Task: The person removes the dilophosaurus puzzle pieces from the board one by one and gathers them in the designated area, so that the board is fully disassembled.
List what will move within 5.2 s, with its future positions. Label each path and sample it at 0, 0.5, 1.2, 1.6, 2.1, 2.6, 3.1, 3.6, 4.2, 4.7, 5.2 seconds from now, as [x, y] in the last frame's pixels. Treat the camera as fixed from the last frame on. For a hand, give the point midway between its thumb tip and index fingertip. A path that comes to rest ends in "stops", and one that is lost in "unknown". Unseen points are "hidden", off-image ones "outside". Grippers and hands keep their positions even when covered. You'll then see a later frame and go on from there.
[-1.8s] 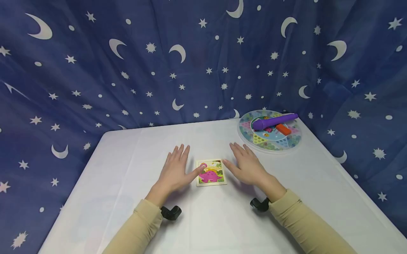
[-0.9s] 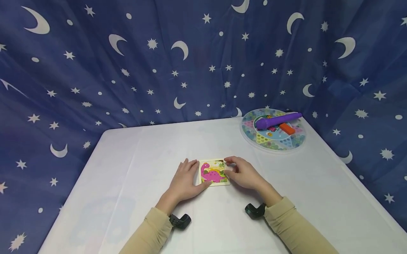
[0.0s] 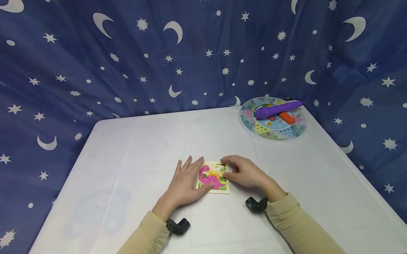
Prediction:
green and brown corner puzzle piece: [221, 168] [219, 167] [220, 169] [220, 168] [219, 167] [237, 162] [259, 161] stops
right hand: [221, 168] [220, 167] [221, 168] [221, 168] [220, 166] [236, 157] [259, 156] [234, 165] [224, 173] stops

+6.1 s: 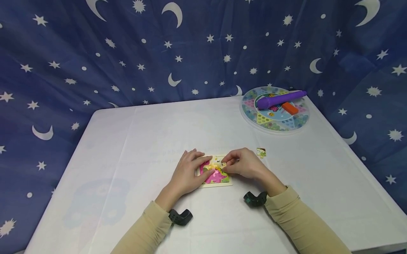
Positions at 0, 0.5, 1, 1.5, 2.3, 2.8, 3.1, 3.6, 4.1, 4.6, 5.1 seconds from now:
yellow and green edge puzzle piece: [221, 168] [220, 168] [219, 167] [222, 165] [262, 165] [265, 169] stops
right hand: [222, 168] [222, 167] [221, 166] [226, 160] [265, 158] [269, 163] [268, 164] [260, 153] [254, 151] [235, 161] [224, 176]

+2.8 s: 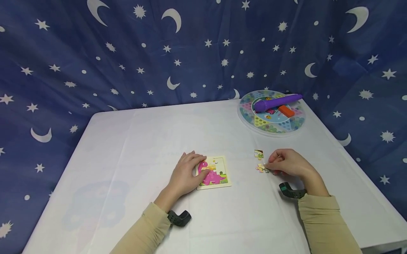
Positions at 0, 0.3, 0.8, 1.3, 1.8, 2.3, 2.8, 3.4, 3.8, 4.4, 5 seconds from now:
pink and green corner puzzle piece: [223, 180] [223, 180] [223, 180] [223, 180] [223, 180] [223, 178] [223, 178] [223, 177] [226, 175] [262, 174] [265, 182]
right hand: [266, 164] [265, 165] [257, 155] [251, 153] [233, 163] [222, 177] [221, 177] [220, 175] [225, 171] [261, 170] [266, 180]

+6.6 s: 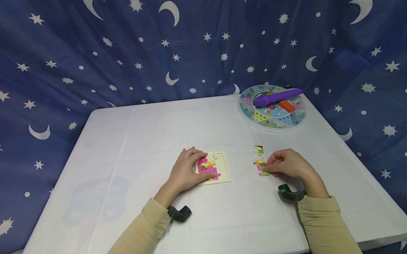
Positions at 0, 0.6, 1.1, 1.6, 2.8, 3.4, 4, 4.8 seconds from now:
right hand: [265, 168] [264, 163] [264, 162] [261, 165] [263, 153] [260, 151] [259, 153] [238, 152]

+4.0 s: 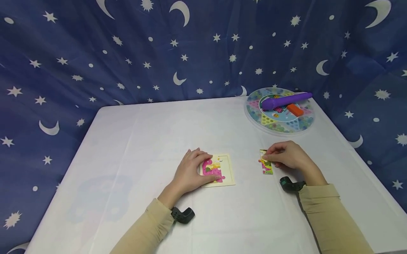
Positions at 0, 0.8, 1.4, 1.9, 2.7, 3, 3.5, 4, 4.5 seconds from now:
cream edge puzzle piece with pink spot: [217, 159] [217, 159] [217, 159] [217, 160] [215, 160] [215, 160] [215, 159] [234, 152] [255, 152]
right hand: [265, 156] [244, 154] [225, 161] [221, 162] [218, 159] [218, 158] [218, 156] [238, 148] [258, 148]

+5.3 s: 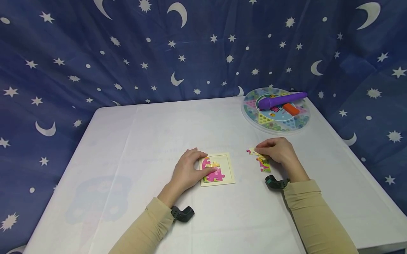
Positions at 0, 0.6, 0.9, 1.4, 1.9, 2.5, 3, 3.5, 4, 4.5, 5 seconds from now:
pink and yellow centre puzzle piece: [216, 167] [216, 167] [216, 167] [216, 167] [216, 167] [216, 168] [214, 167] [214, 168] [214, 167] [223, 161] [248, 157]
right hand: [256, 149] [256, 148] [247, 148] [229, 155] [222, 161] [221, 163] [217, 165] [217, 164] [216, 163] [223, 157] [248, 151]

